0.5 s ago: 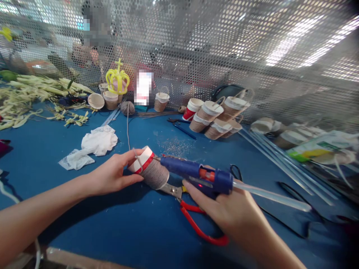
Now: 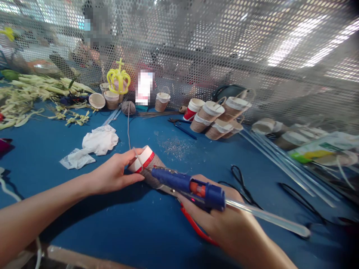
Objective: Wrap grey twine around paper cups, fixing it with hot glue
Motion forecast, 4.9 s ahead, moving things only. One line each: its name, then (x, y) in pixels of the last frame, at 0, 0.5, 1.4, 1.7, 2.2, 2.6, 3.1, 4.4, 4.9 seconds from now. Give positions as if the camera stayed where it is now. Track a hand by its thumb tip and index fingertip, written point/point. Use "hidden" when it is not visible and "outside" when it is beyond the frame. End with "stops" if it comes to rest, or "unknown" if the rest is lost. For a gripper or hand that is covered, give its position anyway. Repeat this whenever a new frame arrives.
twine-wrapped red and white paper cup: (150, 166) (151, 169) (151, 170) (151, 169) (151, 168) (151, 169) (150, 170) (159, 183) (159, 182)
blue hot glue gun: (192, 188) (196, 181) (204, 167) (208, 146) (186, 140) (185, 147) stops
grey twine strand: (129, 136) (129, 136) (129, 136) (129, 136) (129, 136) (127, 138) (126, 139) (145, 141) (143, 141)
left hand: (144, 176)/(150, 160) (144, 177)/(150, 156) (143, 177)/(147, 155) (144, 175)/(148, 153) (144, 175)/(150, 154) (143, 174)/(147, 154) (144, 175)/(148, 157) (148, 188)/(157, 166) (147, 188)/(157, 166)

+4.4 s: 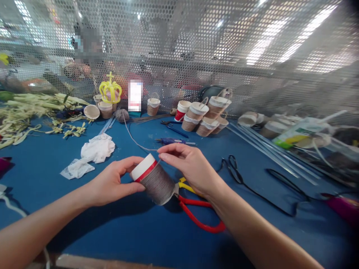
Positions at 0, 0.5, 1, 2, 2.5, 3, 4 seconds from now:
twine-wrapped red and white paper cup: (154, 180) (155, 179) (152, 174) (147, 168) (147, 169) (147, 169) (143, 170)
grey twine strand: (139, 144) (137, 144) (132, 140) (126, 139) stops
left hand: (145, 186)/(152, 165) (144, 186)/(151, 165) (143, 181)/(148, 160) (138, 171)/(143, 167) (137, 170)/(143, 166) (137, 169)/(144, 167) (144, 181)/(143, 173)
right hand: (160, 154)/(158, 152) (159, 156)/(155, 157) (158, 155)/(150, 159) (144, 180)/(146, 155) (145, 180)/(146, 155) (145, 179)/(145, 156) (144, 181)/(141, 155)

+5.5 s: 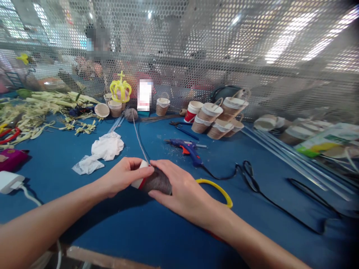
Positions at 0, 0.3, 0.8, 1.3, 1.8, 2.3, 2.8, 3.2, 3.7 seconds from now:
twine-wrapped red and white paper cup: (153, 180) (155, 175) (153, 180) (151, 171) (150, 164) stops
blue hot glue gun: (187, 147) (187, 147) (187, 147) (187, 147) (198, 136) (192, 175) (188, 179) (190, 178) (193, 178)
left hand: (154, 169)/(149, 177) (150, 163)/(145, 175) (146, 159)/(146, 172) (144, 157)/(143, 169) (143, 153)/(144, 163) (145, 155)/(144, 166) (145, 155)/(141, 168) stops
right hand: (153, 191)/(150, 164) (155, 185)/(152, 161) (154, 183)/(152, 163) (192, 148)/(194, 150) (194, 151)/(195, 151) (182, 181)/(184, 185) (183, 185)/(178, 181) (185, 185)/(181, 184) (188, 183)/(183, 184)

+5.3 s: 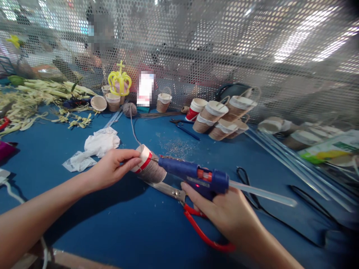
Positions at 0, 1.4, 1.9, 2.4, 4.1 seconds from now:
blue hot glue gun: hidden (200, 175) (198, 167) (197, 181) (199, 178)

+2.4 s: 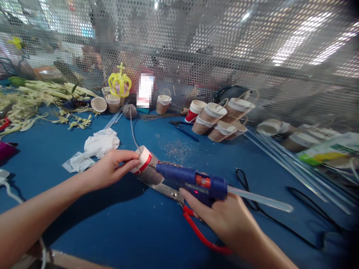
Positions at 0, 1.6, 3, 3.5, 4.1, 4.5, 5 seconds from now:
blue hot glue gun: (195, 182) (198, 179) (178, 146) hidden hidden hidden hidden
grey twine strand: (133, 133) (133, 133) (133, 133) (133, 133) (132, 139) (154, 127) (155, 129)
left hand: (138, 161)/(138, 169) (138, 162)/(140, 169) (141, 165)/(137, 173) (140, 166)/(136, 175) (143, 169)/(139, 177) (140, 159)/(141, 166) (140, 162)/(142, 170)
right hand: (186, 185)/(180, 193) (188, 189)/(181, 186) (170, 141)/(175, 149) (140, 136)/(140, 142) (130, 132)/(131, 156) (157, 136)/(156, 144) (158, 137)/(161, 142)

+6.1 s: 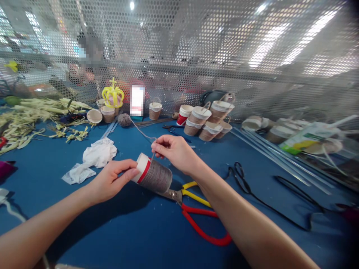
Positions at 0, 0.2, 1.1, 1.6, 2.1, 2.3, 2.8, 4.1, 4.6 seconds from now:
twine-wrapped red and white paper cup: (154, 175) (154, 175) (146, 164) (148, 168) (144, 171) (144, 171) (140, 176) (143, 174) (149, 169)
blue hot glue gun: hidden hidden hidden hidden hidden hidden hidden (176, 149) (187, 139)
grey twine strand: (147, 137) (146, 137) (130, 139) stops
left hand: (137, 170)/(138, 178) (137, 170)/(137, 179) (134, 157)/(138, 164) (145, 176)/(146, 170) (142, 169)/(144, 166) (142, 168)/(144, 167) (138, 159)/(138, 171) (138, 163)/(134, 174) (147, 156)/(143, 165)
right hand: (152, 145)/(154, 150) (150, 147)/(153, 151) (146, 173)/(145, 159) (149, 183)/(151, 159) (149, 182)/(147, 161) (149, 182)/(148, 161) (149, 183)/(143, 166) (179, 152)/(183, 152) (186, 151)/(187, 153)

